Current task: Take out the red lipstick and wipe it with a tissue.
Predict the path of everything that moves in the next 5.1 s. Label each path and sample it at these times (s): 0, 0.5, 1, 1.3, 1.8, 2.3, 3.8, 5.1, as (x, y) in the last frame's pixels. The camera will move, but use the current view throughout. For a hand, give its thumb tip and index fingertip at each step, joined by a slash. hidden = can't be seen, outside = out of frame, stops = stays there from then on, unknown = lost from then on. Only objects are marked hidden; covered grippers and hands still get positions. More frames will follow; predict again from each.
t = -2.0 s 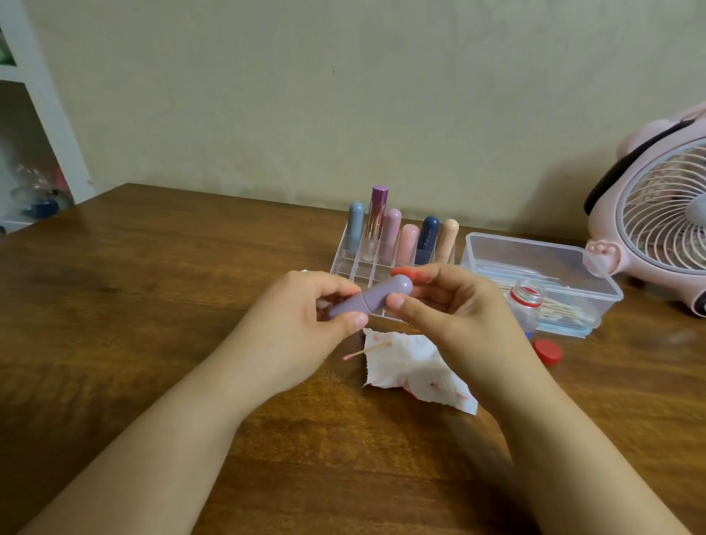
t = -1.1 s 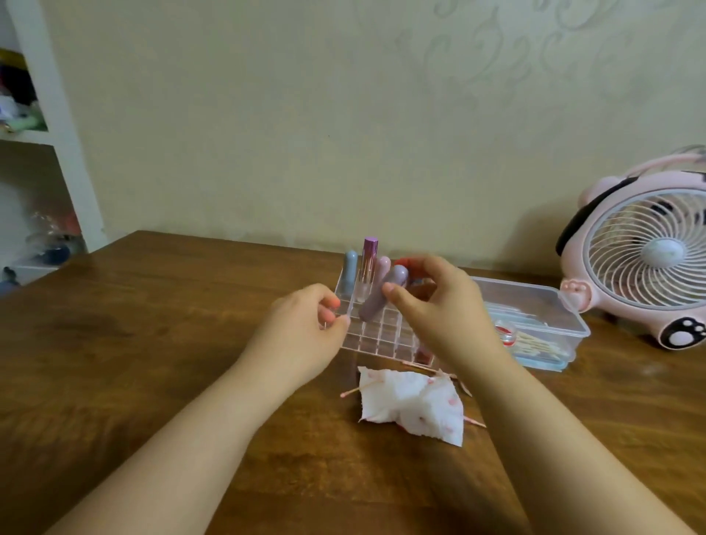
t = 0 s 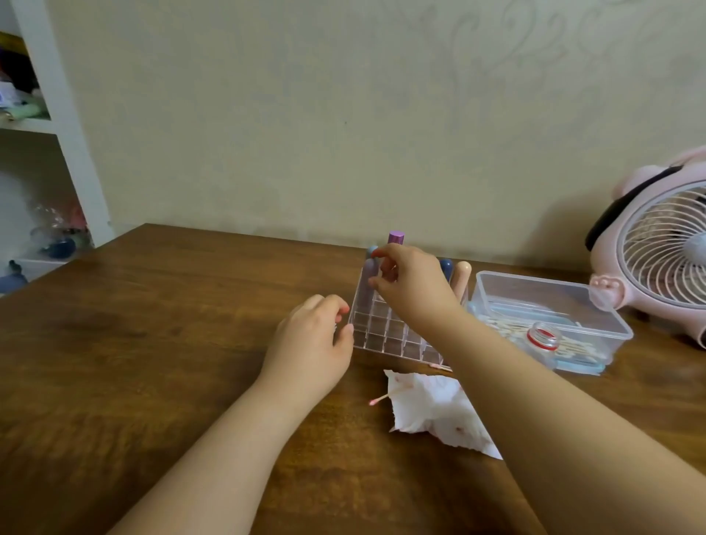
red lipstick: (457, 356) (457, 356) (457, 356) (457, 353) (404, 329) (345, 315) (408, 329) (415, 323)
red lipstick cap: hidden (470, 331) (470, 331) (464, 327) (421, 313) (410, 305) hidden hidden
left hand: (351, 315)/(349, 293) (437, 325)/(436, 312) (436, 338)/(433, 329) (426, 340)/(424, 331) (416, 335)/(415, 317) (353, 325)/(354, 317) (420, 361)/(417, 345) (408, 310)/(424, 345)
right hand: (375, 271)/(372, 253) (485, 338)/(474, 319) (479, 313)/(470, 288) (457, 314)/(462, 313) (416, 306)/(412, 306) (410, 296)/(399, 291) (421, 318)/(388, 313) (426, 302)/(391, 307)

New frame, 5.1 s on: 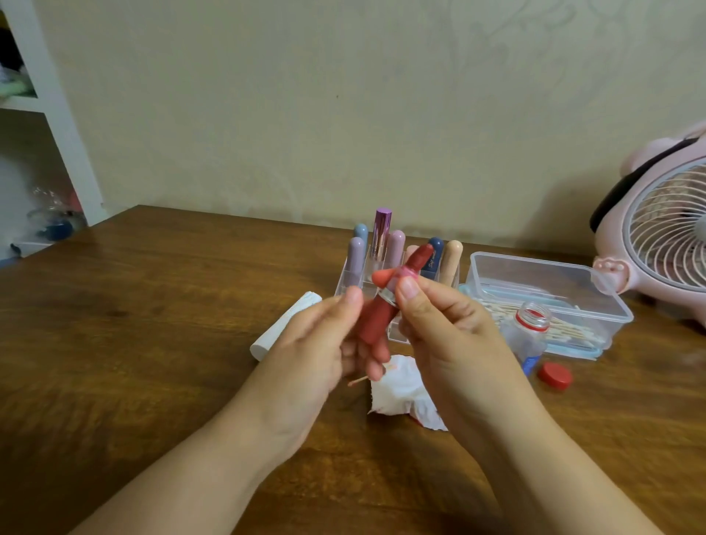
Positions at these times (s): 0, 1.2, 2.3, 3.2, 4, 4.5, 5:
red lipstick: (388, 300) (373, 310) (362, 290) (382, 305) (402, 318) (414, 309) (430, 297)
stained white tissue: (402, 392) (394, 377) (406, 338) (433, 362) (433, 354) (399, 344) (409, 343)
left hand: (378, 285)/(398, 323) (380, 330)/(385, 331) (372, 314)/(382, 301) (386, 334)/(404, 321) (409, 357)/(419, 337) (425, 354)/(420, 324) (414, 342)/(427, 330)
right hand: (396, 276)/(362, 282) (406, 372)/(399, 373) (424, 311)/(443, 278) (422, 317)/(407, 335) (431, 315)/(386, 311) (423, 328)/(389, 317) (431, 314)/(396, 305)

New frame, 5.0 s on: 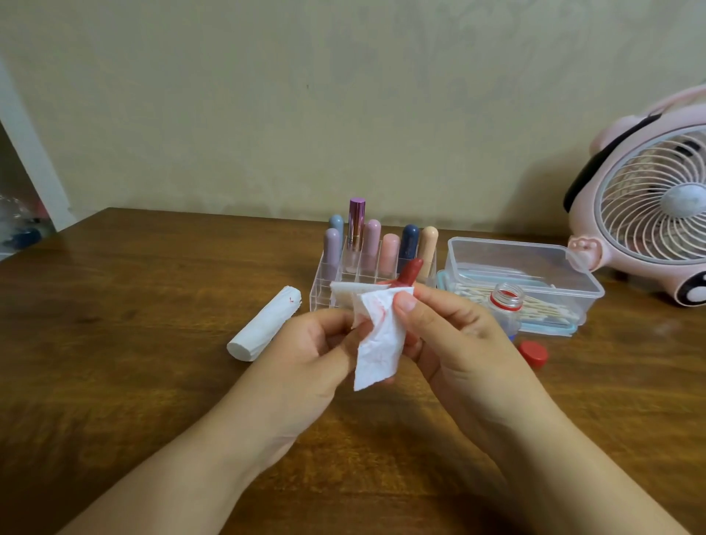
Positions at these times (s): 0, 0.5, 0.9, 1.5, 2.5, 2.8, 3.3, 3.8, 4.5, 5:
red lipstick: (402, 282) (416, 276) (419, 273) (416, 276) (410, 280) (385, 297) (349, 285) (325, 300) (317, 322) (319, 301)
stained white tissue: (377, 329) (378, 313) (377, 310) (373, 303) (373, 302) (381, 320) (396, 333) (403, 349) (399, 355) (397, 358)
left hand: (386, 329)/(401, 316) (385, 333)/(399, 318) (377, 315)/(404, 306) (380, 324)/(385, 296) (382, 328)/(380, 302) (380, 344)/(372, 315) (334, 313)/(338, 292) (325, 317)/(324, 311) (319, 332)/(308, 319) (342, 334)/(346, 300)
right hand: (399, 299)/(365, 292) (409, 298)/(371, 291) (408, 294)/(374, 288) (407, 296)/(372, 286) (391, 289)/(367, 289) (399, 301)/(378, 307) (406, 303)/(401, 313) (407, 311)/(403, 316) (401, 315)/(395, 320) (396, 320)/(393, 328)

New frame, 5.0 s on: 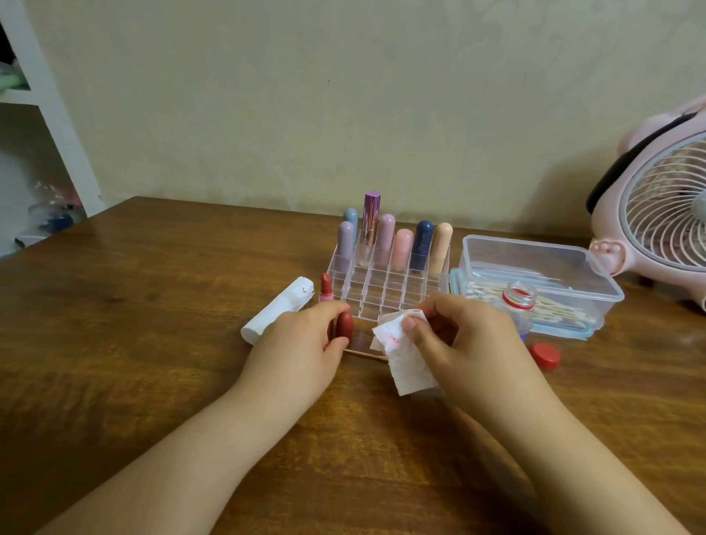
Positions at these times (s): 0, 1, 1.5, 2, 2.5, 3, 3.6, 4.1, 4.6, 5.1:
red lipstick cap: (345, 325) (376, 306) (384, 314) (381, 330) (385, 327) (392, 315) (382, 342) hidden hidden hidden
stained white tissue: (405, 350) (423, 327) (427, 346) (414, 348) (420, 346) (438, 335) (415, 340) (426, 357) stops
left hand: (351, 325)/(357, 292) (364, 310)/(383, 296) (380, 323)/(398, 301) (383, 313)/(395, 329) (389, 328)/(393, 315) (393, 324)/(395, 303) (386, 333)/(381, 329) (401, 337)/(404, 311) (509, 239)/(508, 229) (500, 235)/(501, 232)
right hand: (405, 313)/(402, 320) (414, 297)/(405, 292) (402, 316)/(404, 324) (393, 339)/(388, 346) (399, 326)/(397, 342) (420, 307)/(419, 320) (406, 349)/(407, 353) (472, 285)/(459, 272) (591, 265)/(576, 257) (519, 281)/(509, 279)

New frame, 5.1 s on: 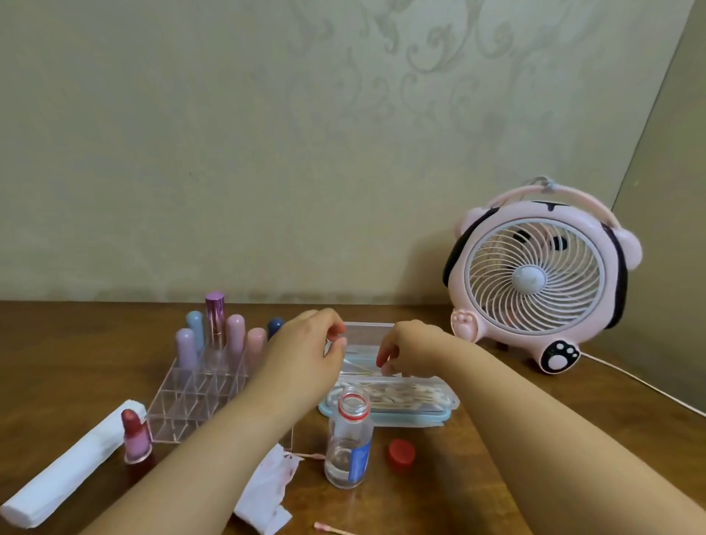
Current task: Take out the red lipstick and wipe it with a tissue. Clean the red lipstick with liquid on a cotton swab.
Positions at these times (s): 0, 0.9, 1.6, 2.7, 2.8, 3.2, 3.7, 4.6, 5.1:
cotton swab: hidden (415, 353) (239, 408) (196, 414) (209, 405) (393, 341) (408, 386) (394, 411) (395, 414)
small clear bottle with blue label: (349, 440) (349, 440) (349, 440) (349, 440) (349, 440) (349, 440) (358, 430) (344, 411) (345, 414)
left hand: (343, 331)/(346, 326) (331, 330)/(336, 325) (205, 442)/(214, 447) (144, 449)/(118, 418) (120, 439)/(86, 416) (325, 432)/(300, 371) (380, 436)/(345, 379) (333, 442)/(342, 374) (332, 448)/(344, 378)
right hand: (382, 367)/(376, 363) (404, 317)/(403, 323) (266, 367)/(274, 339) (209, 397)/(182, 406) (222, 388)/(197, 403) (384, 324)/(364, 336) (409, 371)/(408, 353) (388, 405)/(386, 404) (386, 404)/(395, 415)

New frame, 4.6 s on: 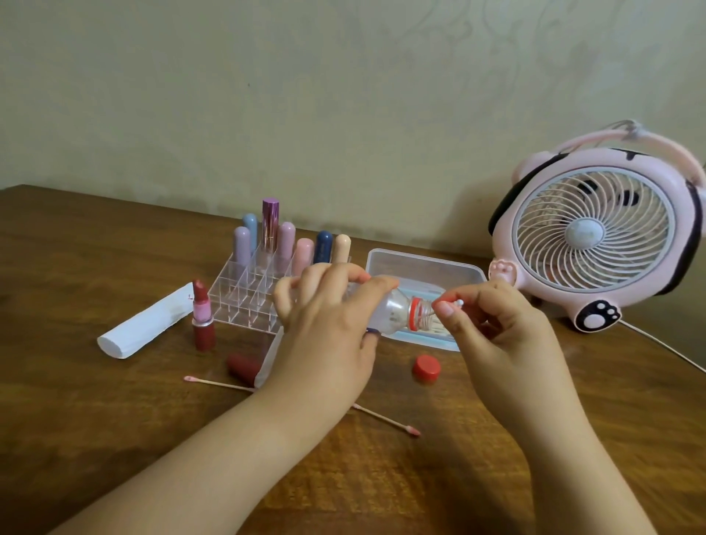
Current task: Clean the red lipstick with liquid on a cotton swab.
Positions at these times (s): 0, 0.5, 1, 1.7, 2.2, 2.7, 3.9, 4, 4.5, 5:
red lipstick: (203, 318) (203, 318) (203, 318) (203, 318) (203, 318) (202, 315) (193, 260) stops
cotton swab: (438, 312) (438, 315) (441, 308) (389, 265) (254, 271) (250, 282) (239, 254) (239, 257) (251, 261) (242, 260)
small clear bottle with blue label: (386, 312) (386, 315) (390, 340) (372, 334) stops
left hand: (370, 340)/(389, 279) (369, 345)/(390, 284) (417, 341)/(392, 290) (306, 277)/(300, 247) (228, 326)/(195, 293) (218, 321)/(201, 303) (194, 266)/(230, 275) (190, 280)/(230, 278) (191, 282)/(218, 297) (194, 284)/(222, 294)
right hand: (432, 307)/(431, 304) (430, 308)/(438, 314) (451, 296)/(454, 313) (392, 276)/(387, 266) (261, 277)/(251, 284) (258, 294)/(247, 297) (230, 262)/(230, 265) (232, 265)/(231, 267) (247, 262)/(243, 265) (243, 261)/(232, 264)

